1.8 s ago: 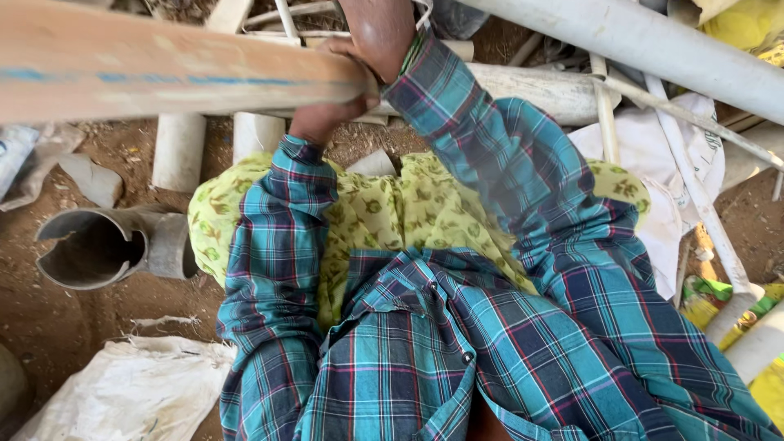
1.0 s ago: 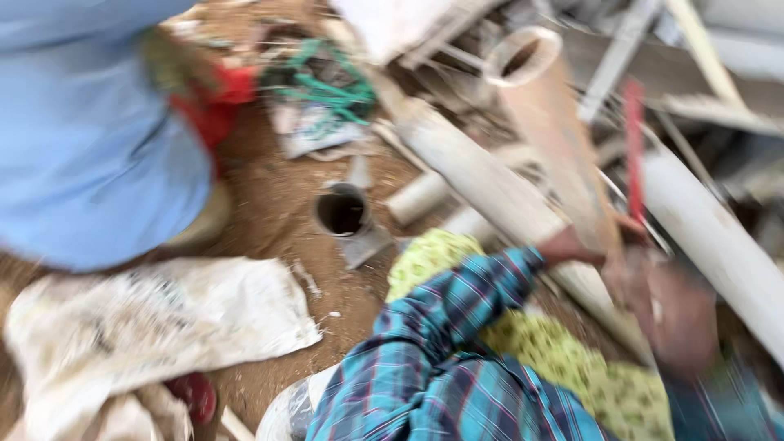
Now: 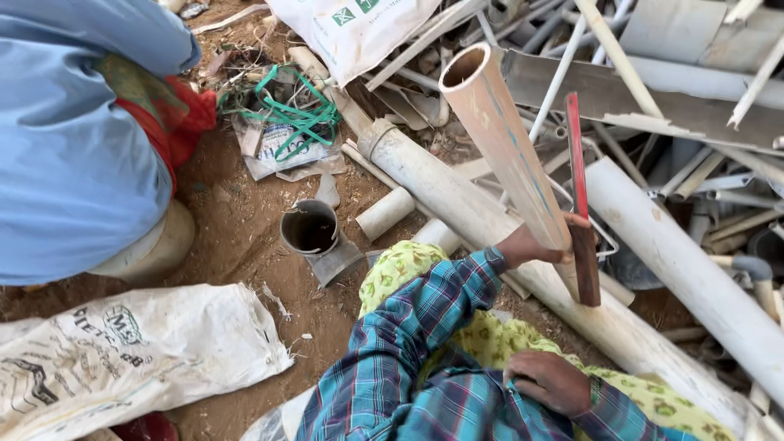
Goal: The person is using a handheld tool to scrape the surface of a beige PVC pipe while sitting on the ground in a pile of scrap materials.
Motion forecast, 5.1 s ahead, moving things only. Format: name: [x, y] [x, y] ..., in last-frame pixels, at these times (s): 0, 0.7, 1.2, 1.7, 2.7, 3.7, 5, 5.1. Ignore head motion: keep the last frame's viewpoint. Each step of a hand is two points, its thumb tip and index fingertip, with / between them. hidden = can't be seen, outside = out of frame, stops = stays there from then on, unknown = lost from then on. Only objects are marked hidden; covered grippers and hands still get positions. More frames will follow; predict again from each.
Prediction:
beige PVC pipe: [521, 172] [542, 181] [521, 175] [467, 161] [465, 135] [463, 135] [494, 125] [490, 127]
red blade scraper with brown handle: [581, 202] [602, 208] [638, 242] [596, 271] [572, 258] [582, 272] [572, 250] [577, 260]
left hand: [567, 252]/[590, 215] [581, 272]/[607, 234] [577, 258]/[587, 228] [534, 203]/[521, 189] [539, 191]/[523, 180] [541, 197]/[536, 189] [553, 199]/[544, 185] [552, 197]/[543, 185]
right hand: [514, 375]/[510, 366] [619, 266]/[631, 243] [607, 283]/[631, 252] [571, 295]/[603, 278] [562, 283]/[570, 276] stops

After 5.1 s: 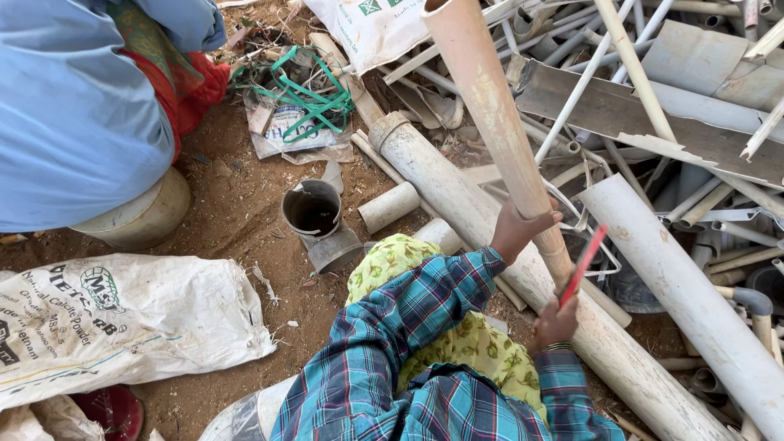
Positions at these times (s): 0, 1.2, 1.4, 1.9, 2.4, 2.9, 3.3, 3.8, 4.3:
beige PVC pipe: [506, 141] [508, 142] [498, 148] [476, 141] [461, 137] [465, 144] [463, 145] [454, 149] [463, 148]
red blade scraper with brown handle: [573, 284] [570, 278] [574, 291] [552, 285] [567, 287] [579, 304] [581, 303] [560, 288] [551, 281]
left hand: [559, 218]/[551, 205] [557, 220]/[551, 205] [550, 216]/[544, 202] [548, 221]/[542, 204] [545, 211]/[531, 192] [544, 212]/[528, 193] [547, 213]/[534, 195] [543, 214]/[527, 193] [541, 212]/[522, 190]

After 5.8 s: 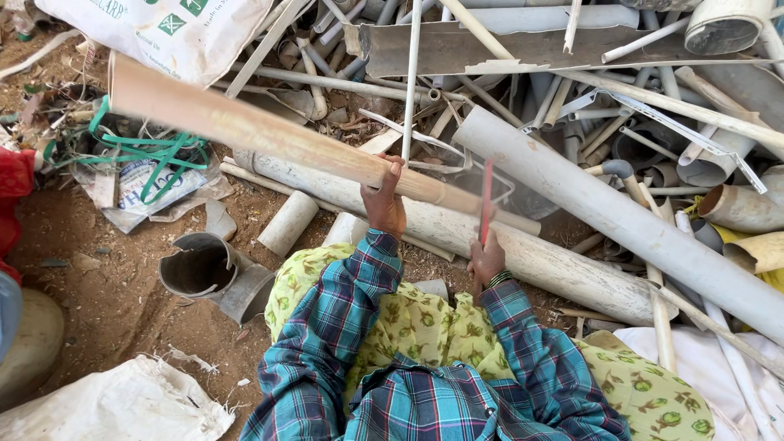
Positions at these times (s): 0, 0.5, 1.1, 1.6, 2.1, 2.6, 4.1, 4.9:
beige PVC pipe: [309, 149] [384, 170] [404, 183] [417, 180] [414, 175] stops
red blade scraper with brown handle: [484, 227] [501, 215] [454, 218] [456, 220] [457, 223] [466, 225] [457, 220] [470, 230]
left hand: [396, 166]/[384, 155] [353, 155]/[346, 147] [418, 180]/[406, 163] [432, 182]/[418, 160] [428, 180]/[423, 170] [424, 177]/[419, 169] stops
right hand: [476, 236]/[478, 228] [489, 228]/[498, 218] [452, 233]/[460, 214] [451, 239]/[460, 221] [450, 240]/[462, 223] [457, 240]/[466, 223] [445, 235]/[456, 220] [454, 238]/[464, 222]

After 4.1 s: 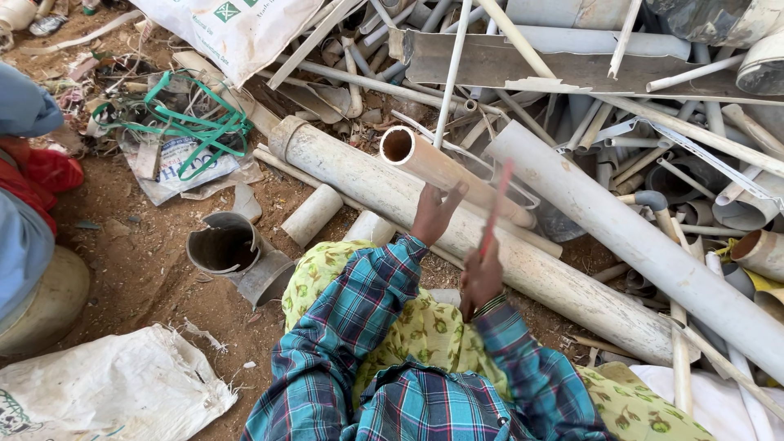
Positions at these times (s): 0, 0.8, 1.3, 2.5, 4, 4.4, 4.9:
beige PVC pipe: [456, 179] [456, 177] [458, 178] [453, 175] [454, 184] [472, 208] [469, 201]
red blade scraper with brown handle: [489, 233] [500, 245] [498, 245] [490, 233] [482, 230] [510, 238] [500, 228]
left hand: [465, 184]/[460, 178] [465, 183]/[460, 176] [468, 183]/[463, 177] [463, 180]/[459, 173] [469, 197]/[462, 175] [490, 225]/[489, 194] [490, 220]/[490, 189]
right hand: [475, 246]/[487, 232] [483, 250]/[494, 236] [481, 247]/[492, 235] [477, 249]/[488, 233] [476, 245]/[483, 230] [499, 239]/[495, 239] [498, 241]/[490, 242]

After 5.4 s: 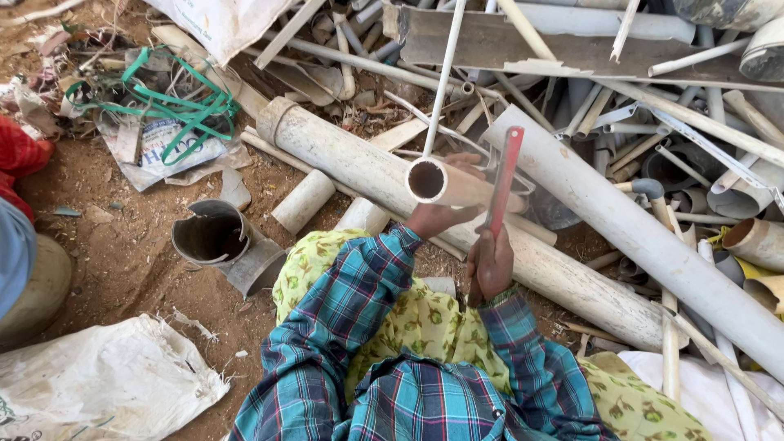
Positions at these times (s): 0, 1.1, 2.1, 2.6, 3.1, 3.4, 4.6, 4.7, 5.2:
red blade scraper with brown handle: [496, 214] [508, 233] [504, 231] [502, 227] [498, 227] [506, 234] [488, 219] [492, 222] [497, 225]

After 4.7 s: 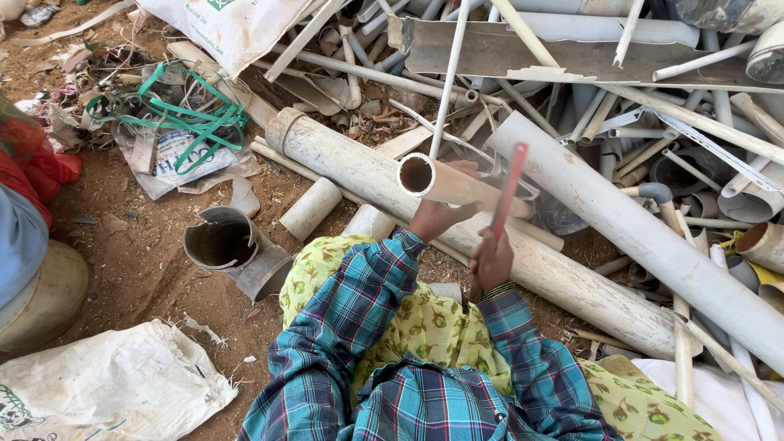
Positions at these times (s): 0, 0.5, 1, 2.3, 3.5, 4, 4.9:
red blade scraper with brown handle: [497, 224] [502, 228] [504, 232] [491, 225] [497, 231] [495, 233] [497, 241]

